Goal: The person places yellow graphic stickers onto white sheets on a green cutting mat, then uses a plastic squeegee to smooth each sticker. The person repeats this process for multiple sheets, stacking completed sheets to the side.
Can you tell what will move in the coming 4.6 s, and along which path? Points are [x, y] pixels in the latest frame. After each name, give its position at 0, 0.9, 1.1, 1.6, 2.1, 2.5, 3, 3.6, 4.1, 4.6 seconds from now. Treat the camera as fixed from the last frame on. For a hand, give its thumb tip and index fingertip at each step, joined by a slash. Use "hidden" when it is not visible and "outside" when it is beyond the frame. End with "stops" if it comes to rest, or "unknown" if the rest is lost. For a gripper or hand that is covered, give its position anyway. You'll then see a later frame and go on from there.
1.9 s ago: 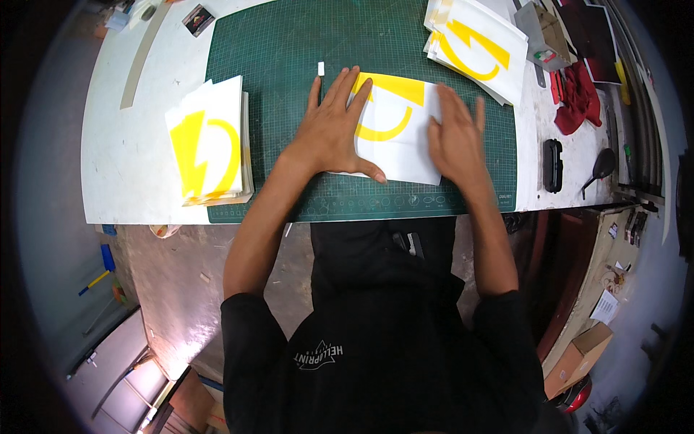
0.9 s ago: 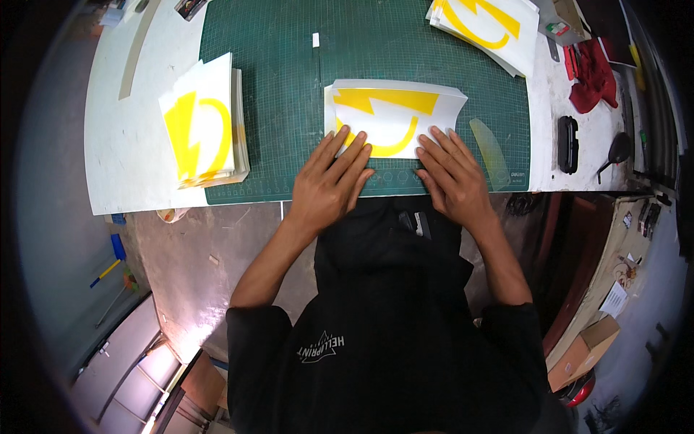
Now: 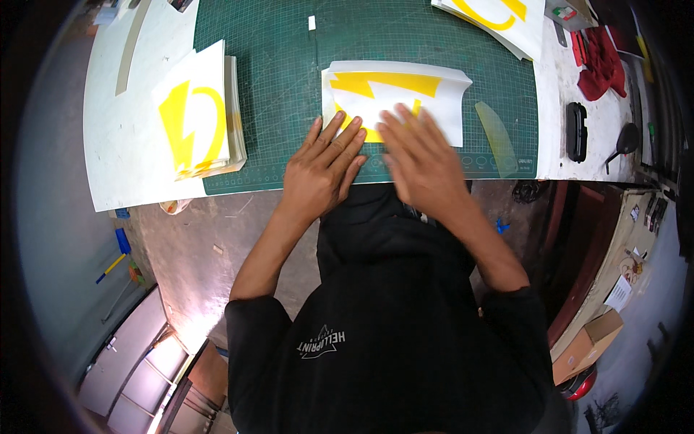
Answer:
white sheet with yellow lightning logo: [393, 105] [391, 104] [390, 105] [390, 105] [389, 104] [390, 100] [396, 103] [380, 105] [380, 100] [375, 101]
translucent plastic squeegee: [497, 138] [497, 138] [497, 138] [496, 136] [448, 80] [497, 125] [342, 154] [391, 191] [390, 142] [485, 148]
left hand: [361, 158]/[364, 133] [378, 132]/[369, 74] [378, 132]/[366, 70] unknown
right hand: [393, 160]/[387, 130] [425, 111]/[420, 76] [378, 116]/[372, 72] [499, 147]/[519, 137] [447, 94]/[453, 77] [491, 150]/[504, 131] [357, 168]/[333, 147] [414, 199]/[407, 190] [417, 152]/[402, 131] [491, 72]/[497, 53]

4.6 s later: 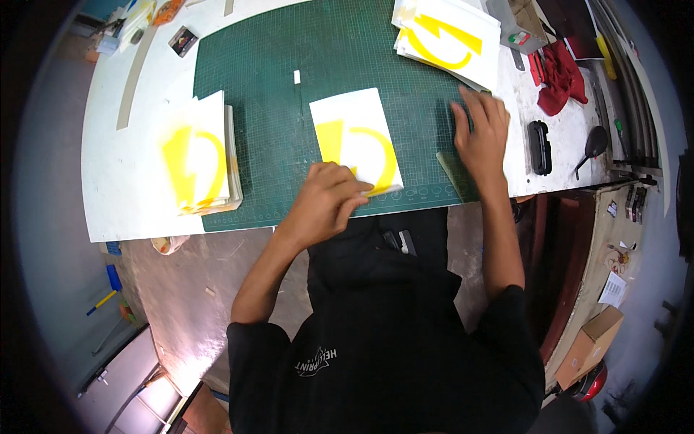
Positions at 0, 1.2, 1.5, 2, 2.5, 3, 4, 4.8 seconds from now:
white sheet with yellow lightning logo: [356, 144] [204, 138] stops
white sheet with yellow lightning logo: [451, 41] [456, 34] [462, 33] [356, 132] [365, 156] [376, 165] [370, 159] [365, 118]
left hand: [362, 207]/[369, 184] [451, 109]/[455, 83] [454, 97]/[441, 67] [298, 128]/[314, 113] [319, 147]/[319, 135] [335, 172]/[326, 147] [312, 130]/[329, 133] [359, 176]/[360, 152]
right hand: [456, 109]/[461, 91] [464, 52]/[467, 53] [500, 51]/[495, 42] [427, 118]/[422, 110] [435, 147]/[431, 147] [416, 153]/[403, 148] [420, 136]/[408, 128] [409, 149]/[417, 145]

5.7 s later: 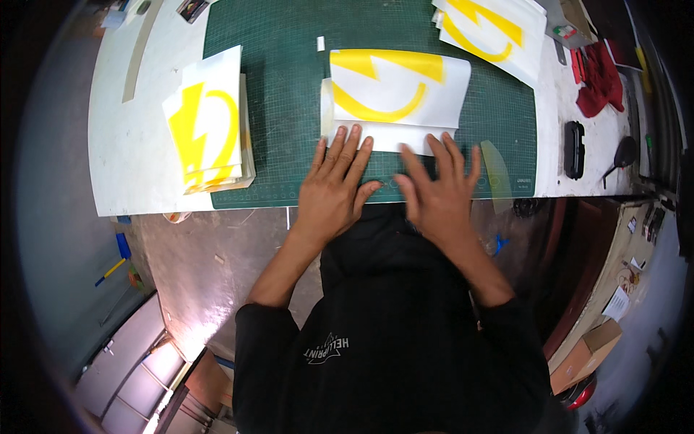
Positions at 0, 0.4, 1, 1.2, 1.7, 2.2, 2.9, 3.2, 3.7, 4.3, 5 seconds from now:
white sheet with yellow lightning logo: [395, 101] [392, 101] [399, 115] [398, 114] [397, 110] [396, 110] [397, 112] [395, 113] [393, 110] [398, 122] [403, 130]
left hand: [376, 184]/[371, 142] [380, 184]/[382, 147] [385, 160]/[380, 123] [385, 160]/[377, 114] [388, 159]/[374, 111] [391, 161]/[368, 108] [385, 178]/[353, 65] [379, 179]/[352, 65] [373, 163]/[371, 120] [372, 152]/[370, 126] [375, 186]/[376, 159]
right hand: [397, 179]/[399, 150] [454, 174]/[473, 147] [459, 72]/[459, 58] [442, 119]/[452, 91] [388, 130]/[397, 85] [382, 117]/[390, 71] [386, 163]/[409, 109] [436, 196]/[455, 152] [418, 157]/[417, 123] [426, 145]/[420, 126] [420, 189]/[421, 162]

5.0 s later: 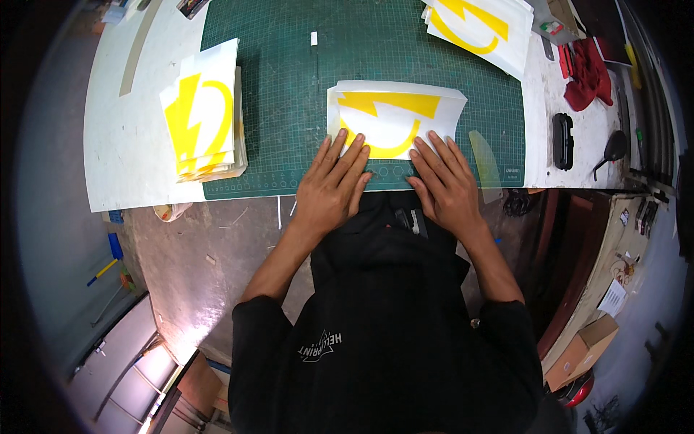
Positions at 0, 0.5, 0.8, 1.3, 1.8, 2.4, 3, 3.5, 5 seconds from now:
translucent plastic squeegee: [485, 164] [485, 164] [485, 164] [485, 164] [485, 164] [485, 164] [485, 164] [485, 164] [415, 105]
left hand: [366, 176]/[367, 149] [362, 176]/[367, 150] [358, 174]/[358, 154] [339, 154]/[343, 141] [338, 157]/[339, 144] [405, 186]/[407, 149] [402, 156]/[402, 137] [402, 153]/[381, 99] [398, 148]/[358, 94]
right hand: [411, 180]/[411, 153] [411, 180]/[412, 154] [415, 177]/[417, 158] [411, 163]/[407, 145] [433, 162]/[430, 144] [444, 153]/[444, 130] [392, 106]/[388, 87] [390, 93]/[394, 78] [429, 114]/[431, 101]

